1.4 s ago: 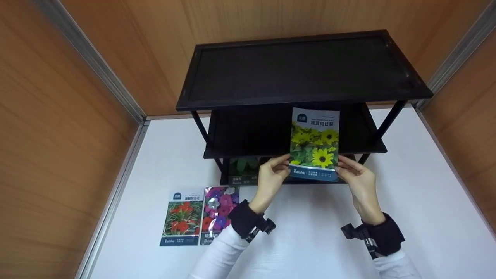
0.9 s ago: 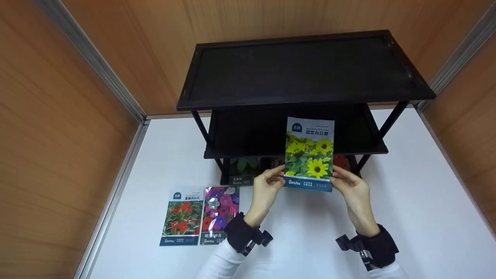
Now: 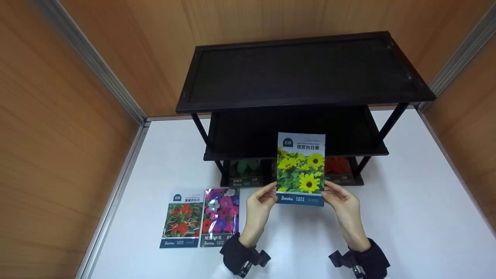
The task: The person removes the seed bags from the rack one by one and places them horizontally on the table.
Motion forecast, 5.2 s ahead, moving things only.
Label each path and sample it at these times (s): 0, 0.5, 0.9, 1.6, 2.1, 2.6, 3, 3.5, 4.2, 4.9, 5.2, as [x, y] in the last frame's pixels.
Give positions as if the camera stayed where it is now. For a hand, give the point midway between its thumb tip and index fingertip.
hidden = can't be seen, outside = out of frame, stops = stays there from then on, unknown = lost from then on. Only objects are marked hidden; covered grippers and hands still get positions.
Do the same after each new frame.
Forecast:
yellow sunflower seed packet: [301, 169] [296, 175] [292, 182] [286, 191] [282, 195] [277, 198] [272, 200] [269, 203] [264, 208] [262, 213] [261, 215]
left hand: [272, 191] [268, 197] [265, 204] [259, 214] [256, 218] [252, 219] [247, 222] [244, 224] [241, 228] [238, 232] [237, 233]
right hand: [320, 188] [318, 195] [313, 200] [306, 209] [301, 213] [296, 214] [290, 215] [286, 216] [282, 222] [278, 226] [277, 227]

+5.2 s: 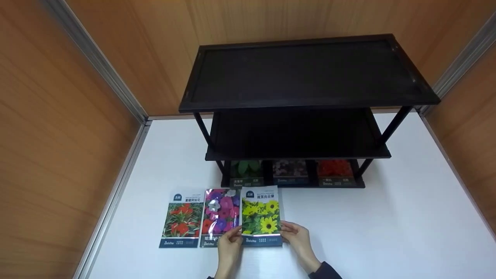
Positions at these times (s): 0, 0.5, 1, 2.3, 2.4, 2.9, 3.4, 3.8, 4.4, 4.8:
left hand: [237, 234] [235, 234] [235, 235] [235, 233] [236, 234] [237, 223] [236, 207] [238, 196] [235, 183] unknown
right hand: [277, 229] [276, 230] [273, 230] [274, 234] [275, 233] [271, 225] [266, 211] [263, 201] [263, 185] [263, 183]

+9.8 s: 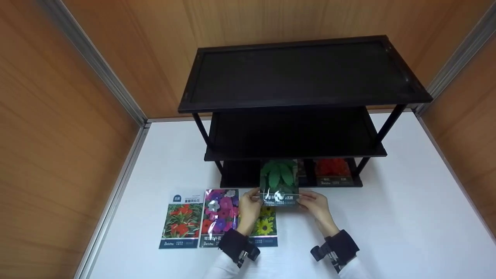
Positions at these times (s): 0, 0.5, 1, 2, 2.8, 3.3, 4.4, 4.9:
green leaf seed packet: [279, 178] [283, 185] [287, 192] [291, 208] [292, 215] stops
left hand: [256, 195] [260, 204] [264, 212] [268, 228] [270, 234] stops
right hand: [296, 197] [301, 204] [304, 213] [308, 229] [310, 235] stops

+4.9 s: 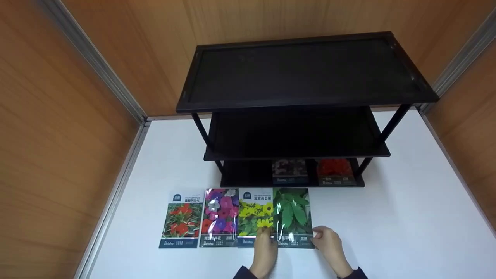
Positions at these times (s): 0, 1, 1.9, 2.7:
left hand: [271, 236] [269, 205] [273, 184] unknown
right hand: [311, 236] [309, 212] [305, 184] unknown

